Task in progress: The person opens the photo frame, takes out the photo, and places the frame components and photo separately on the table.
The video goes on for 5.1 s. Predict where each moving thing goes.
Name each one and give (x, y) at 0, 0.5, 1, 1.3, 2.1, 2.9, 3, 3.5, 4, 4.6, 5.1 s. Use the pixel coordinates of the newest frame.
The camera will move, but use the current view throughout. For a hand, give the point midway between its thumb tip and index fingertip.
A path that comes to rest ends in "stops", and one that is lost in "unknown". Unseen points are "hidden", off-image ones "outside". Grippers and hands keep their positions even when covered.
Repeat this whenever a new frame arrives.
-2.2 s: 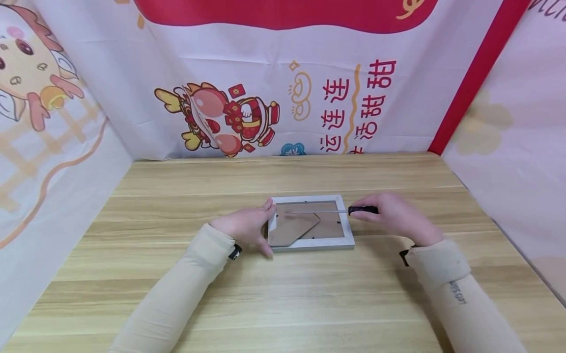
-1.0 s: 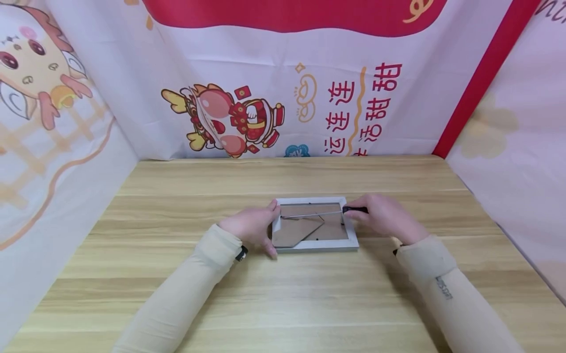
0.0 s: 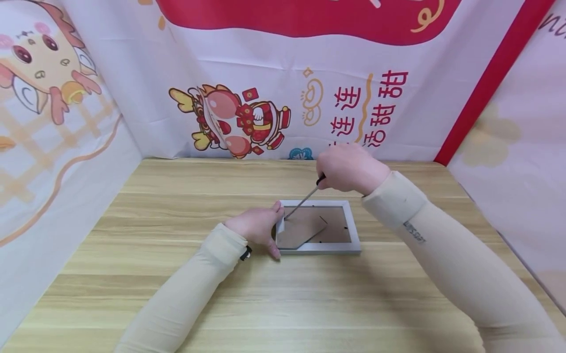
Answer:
black and yellow screwdriver: (314, 189) (302, 189) (298, 188) (308, 185) (291, 184) (285, 184) (284, 184) (290, 183) (291, 183) (309, 187) (329, 195)
right hand: (318, 188) (303, 180) (288, 177) (304, 159) (284, 155) (273, 154) (271, 155) (280, 153) (283, 155) (308, 174) (337, 196)

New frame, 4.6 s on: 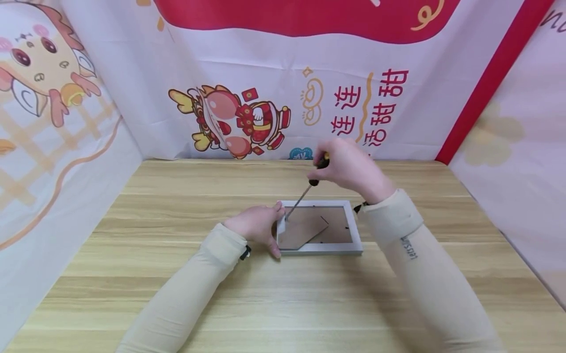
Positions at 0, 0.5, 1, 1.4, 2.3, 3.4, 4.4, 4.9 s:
black and yellow screwdriver: (310, 187) (330, 195) (347, 197) (368, 187) (412, 187) (419, 209) stops
right hand: (308, 174) (337, 196) (354, 199) (374, 191) (416, 195) (424, 219) (377, 198) (351, 208)

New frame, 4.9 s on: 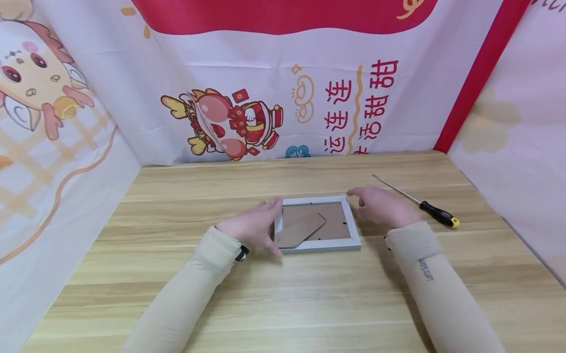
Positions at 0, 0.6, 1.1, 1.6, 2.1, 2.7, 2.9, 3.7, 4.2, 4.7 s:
left hand: (279, 226) (280, 235) (267, 234) (262, 224) (274, 204) (280, 200) (276, 196) (283, 241) stops
right hand: (347, 203) (340, 204) (338, 219) (338, 231) (343, 250) (334, 262) (337, 250) (415, 198) (423, 206) (419, 208)

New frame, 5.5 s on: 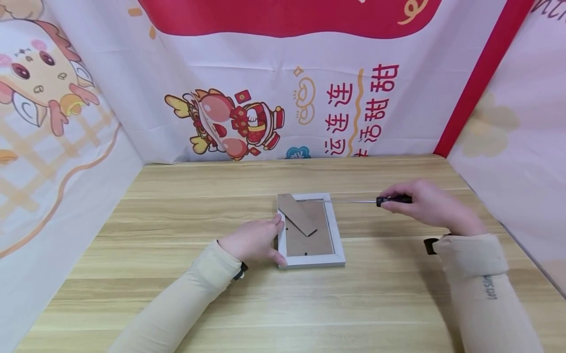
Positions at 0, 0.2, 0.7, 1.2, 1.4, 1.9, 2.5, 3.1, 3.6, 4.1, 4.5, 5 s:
black and yellow screwdriver: (372, 202) (358, 212) (347, 220) (344, 218) (343, 218) (325, 201) (304, 200) (331, 207) (303, 196) (281, 198) (274, 201) (277, 200)
right hand: (375, 205) (363, 214) (351, 221) (349, 220) (348, 219) (330, 209) (312, 200) (338, 209) (314, 199) (288, 188) (279, 190) (279, 191)

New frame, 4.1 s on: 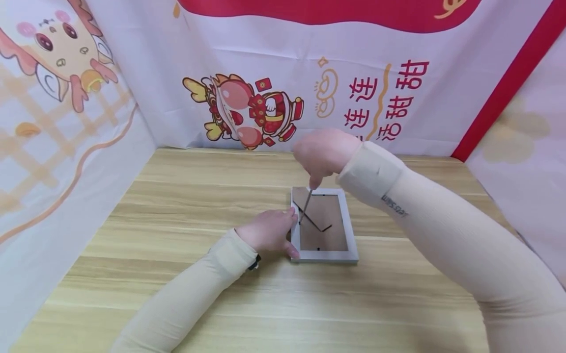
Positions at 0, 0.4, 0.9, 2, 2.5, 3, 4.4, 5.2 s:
black and yellow screwdriver: (310, 193) (303, 196) (306, 196) (308, 192) (332, 191) (331, 195) (298, 192) (343, 178)
right hand: (309, 183) (300, 185) (300, 185) (283, 171) (324, 161) (314, 167) (277, 167) (345, 161)

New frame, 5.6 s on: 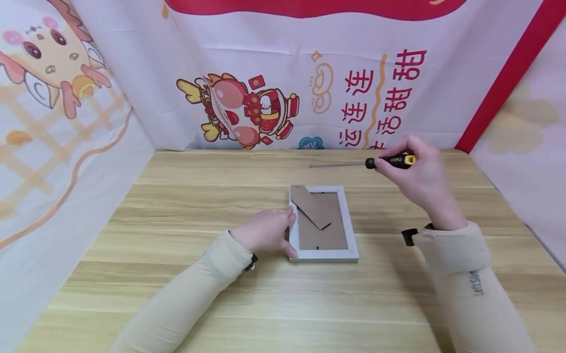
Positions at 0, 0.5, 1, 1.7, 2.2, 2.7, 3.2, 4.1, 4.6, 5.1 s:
black and yellow screwdriver: (363, 164) (382, 172) (406, 181) (411, 202) stops
left hand: (293, 235) (294, 235) (293, 235) (293, 236) (294, 236) (294, 239) (284, 229) (274, 213) (282, 204) (288, 224)
right hand: (375, 159) (389, 173) (413, 182) (416, 208) (395, 194) (340, 187) (340, 197) (358, 237) (364, 234) (415, 205)

